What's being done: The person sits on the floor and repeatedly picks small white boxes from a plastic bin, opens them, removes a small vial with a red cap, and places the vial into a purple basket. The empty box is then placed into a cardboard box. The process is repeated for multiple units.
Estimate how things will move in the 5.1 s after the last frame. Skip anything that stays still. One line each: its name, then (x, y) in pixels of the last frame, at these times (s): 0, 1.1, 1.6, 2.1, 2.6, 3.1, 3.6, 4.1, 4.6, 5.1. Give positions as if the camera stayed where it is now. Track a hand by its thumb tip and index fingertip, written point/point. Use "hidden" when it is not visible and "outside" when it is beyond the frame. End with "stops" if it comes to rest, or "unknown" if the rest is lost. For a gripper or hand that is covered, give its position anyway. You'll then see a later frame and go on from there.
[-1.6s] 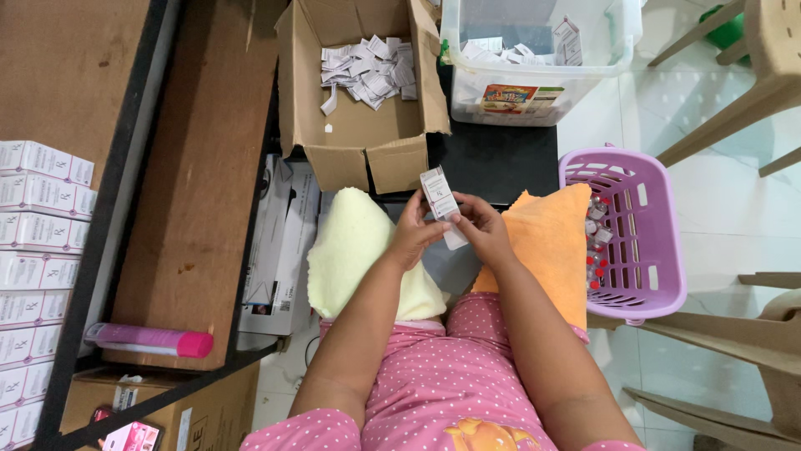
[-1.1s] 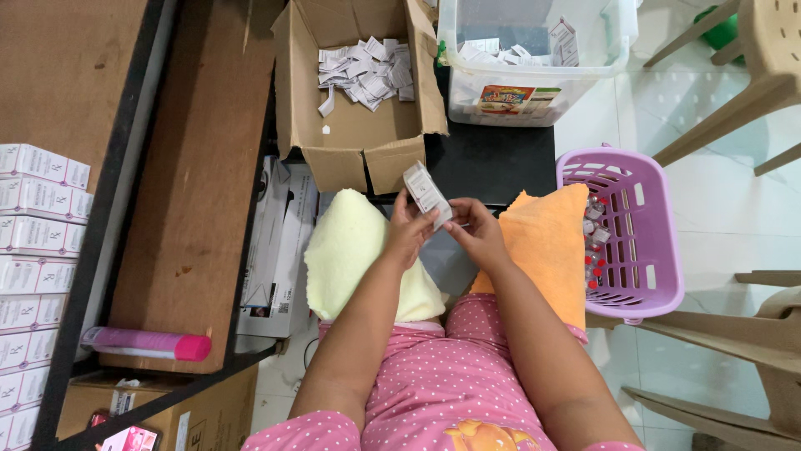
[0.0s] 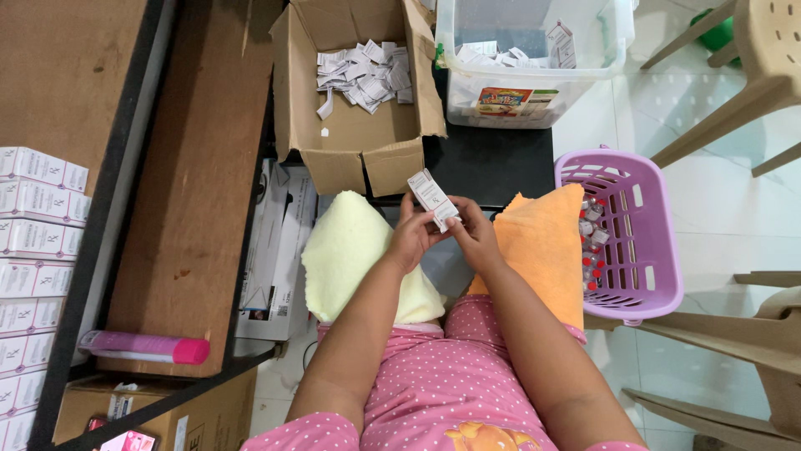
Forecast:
small white medicine box: (433, 200) (430, 199) (448, 203) (450, 189) (477, 152) (484, 141) stops
glass vial with red cap: hidden hidden hidden hidden hidden hidden hidden (549, 149) (441, 185) (472, 153)
left hand: (428, 213)/(421, 188) (440, 219)/(413, 186) (451, 230)/(444, 203) (443, 215)/(445, 206) (477, 166)/(475, 166) (477, 175)/(465, 165) (465, 193)/(458, 183) (422, 157)/(414, 157) (346, 131)/(341, 125) (402, 167)/(400, 160)
right hand: (450, 219)/(449, 201) (451, 216)/(457, 202) (447, 217)/(453, 196) (457, 203)/(458, 190) (632, 194)/(648, 183) (582, 275)/(582, 277) (578, 280)/(579, 279) (545, 157)/(553, 150) (442, 191)/(451, 180) (487, 145)/(485, 133)

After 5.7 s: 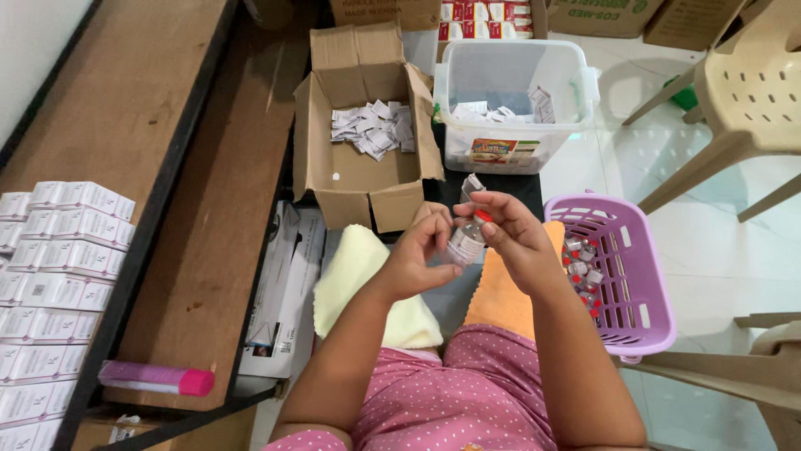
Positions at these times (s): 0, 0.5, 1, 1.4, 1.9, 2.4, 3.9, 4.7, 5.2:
small white medicine box: (472, 188) (472, 188) (472, 188) (472, 188) (472, 188) (469, 191) (551, 270) (545, 272) (549, 278)
glass vial with red cap: (469, 238) (464, 233) (453, 219) (454, 236) (477, 228) (493, 231) (563, 280) (549, 278) (553, 289)
folded white paper leaflet: (461, 252) (455, 245) (444, 226) (447, 240) (469, 230) (483, 230) hidden hidden hidden
left hand: (459, 270)/(442, 246) (435, 238)/(440, 226) (453, 243)/(436, 226) (450, 254)/(441, 239) (464, 244)/(449, 206) (480, 204)/(458, 171) (553, 304)/(544, 260) (545, 302)/(538, 264) (541, 305)/(544, 269)
right hand: (484, 227)/(476, 200) (479, 229)/(472, 207) (469, 213)/(468, 191) (444, 247)/(453, 228) (468, 232)/(482, 216) (485, 234)/(496, 220) (547, 292)/(566, 263) (536, 293)/(554, 266) (538, 304)/(552, 274)

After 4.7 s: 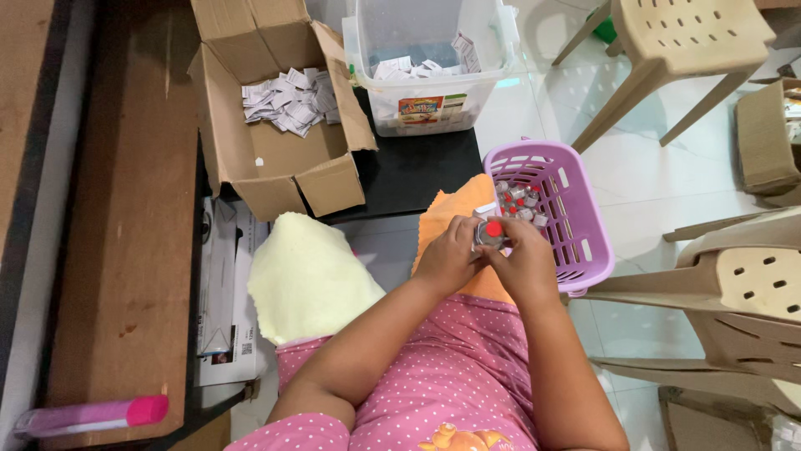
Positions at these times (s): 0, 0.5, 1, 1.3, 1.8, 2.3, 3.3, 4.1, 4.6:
small white medicine box: (483, 228) (487, 233) (487, 230) (493, 236) (487, 238) (494, 237) (489, 238) (489, 236) (360, 224)
left hand: (491, 256)/(479, 220) (487, 260)/(484, 225) (489, 261)/(481, 228) (491, 262)/(484, 235) (487, 256)/(472, 227) (489, 261)/(481, 235) (488, 257)/(473, 225) (486, 258)/(483, 234) (376, 240)/(365, 198)
right hand: (479, 249)/(493, 219) (482, 261)/(491, 228) (484, 260)/(495, 227) (482, 260)/(496, 233) (478, 265)/(494, 229) (494, 237)/(511, 213) (499, 244)/(496, 239) (493, 244)/(498, 237) (449, 252)/(450, 227)

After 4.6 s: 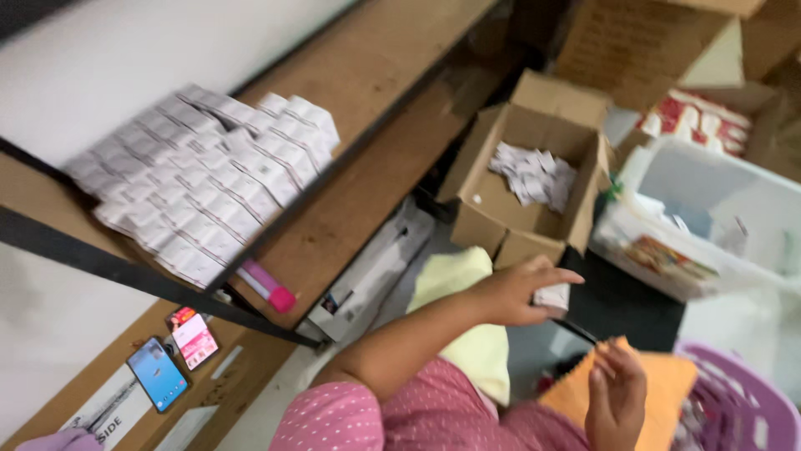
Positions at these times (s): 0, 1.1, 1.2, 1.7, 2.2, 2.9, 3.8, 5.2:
small white medicine box: (552, 296) hidden hidden (281, 113) hidden hidden hidden hidden
folded white paper leaflet: hidden hidden hidden hidden (519, 193) (596, 292) (604, 287) (604, 287)
small white medicine box: hidden hidden hidden hidden hidden hidden (657, 213) (641, 369)
left hand: (561, 318)/(577, 280) (263, 85)/(257, 69) (308, 81)/(299, 58) (517, 202)/(522, 193) (515, 200)/(514, 186) (588, 317)/(596, 285) (656, 220)/(652, 205) (620, 413)/(657, 310)
right hand: (597, 375)/(614, 356) (537, 353)/(539, 348) (540, 339)/(543, 334) (553, 295)/(552, 293) (536, 296)/(535, 294) (642, 288)/(649, 287) (634, 296)/(640, 295) (642, 403)/(657, 354)

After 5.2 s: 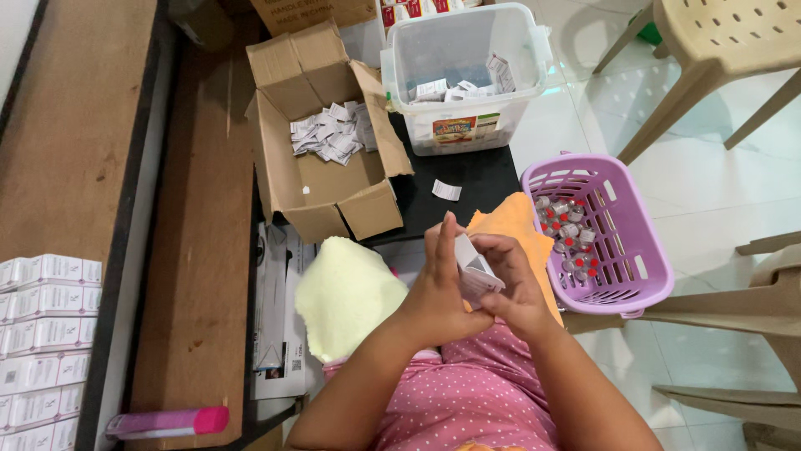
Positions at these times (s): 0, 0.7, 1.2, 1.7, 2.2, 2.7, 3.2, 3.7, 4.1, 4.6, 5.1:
folded white paper leaflet: (447, 190) (447, 190) (447, 190) (447, 190) (447, 190) (447, 190) (447, 190) (447, 190) (448, 191) (499, 185) (516, 186)
small white medicine box: (474, 267) (493, 288) (473, 282) (471, 283) (476, 286) (470, 276) (451, 272) (432, 249) (431, 208) (423, 179) (435, 162)
left hand: (490, 310)/(445, 215) (483, 308)/(481, 289) (479, 301)/(483, 305) (478, 299)/(478, 303) (480, 302)/(486, 301) (475, 258)/(458, 226) (458, 268)/(443, 236) (439, 270)/(427, 240) (444, 225)/(421, 210) (442, 184)/(412, 184) (468, 209)/(432, 197)
right hand: (488, 297)/(483, 240) (508, 319)/(508, 283) (513, 287)/(499, 270) (504, 293)/(499, 272) (509, 288)/(509, 279) (501, 279)/(493, 237) (472, 259)/(463, 258) (430, 224)/(435, 234) (454, 195)/(469, 177) (501, 195)/(516, 190) (512, 194)/(523, 193)

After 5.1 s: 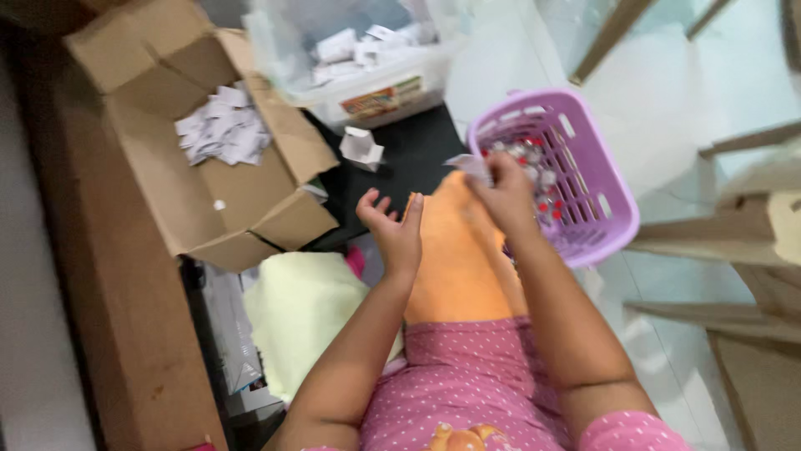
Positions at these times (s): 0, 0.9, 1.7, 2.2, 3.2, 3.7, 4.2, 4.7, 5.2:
folded white paper leaflet: (469, 167) (470, 192) (483, 201) (459, 269) (422, 234) (459, 211) (453, 249) (469, 264) (472, 275)
small white medicine box: (362, 149) (362, 149) (362, 149) (362, 149) (362, 149) (388, 146) (452, 197) (468, 264) (467, 261)
glass vial with red cap: hidden hidden (528, 227) (472, 257) (434, 227) (471, 205) (468, 242) (484, 253) (485, 263)
left hand: (420, 199)/(377, 190) (461, 202)/(465, 201) (474, 203)/(468, 203) (475, 281)/(456, 252) (438, 249)/(419, 238) (407, 175)/(380, 141) (449, 230)/(431, 186) (481, 279)/(456, 237) (482, 278)/(453, 238)
right hand: (466, 175)/(479, 172) (531, 224)/(540, 217) (543, 228)/(545, 220) (484, 245)/(486, 238) (433, 237)/(435, 213) (469, 218)/(477, 188) (471, 265)/(475, 222) (475, 271)/(488, 235) (477, 278)/(488, 246)

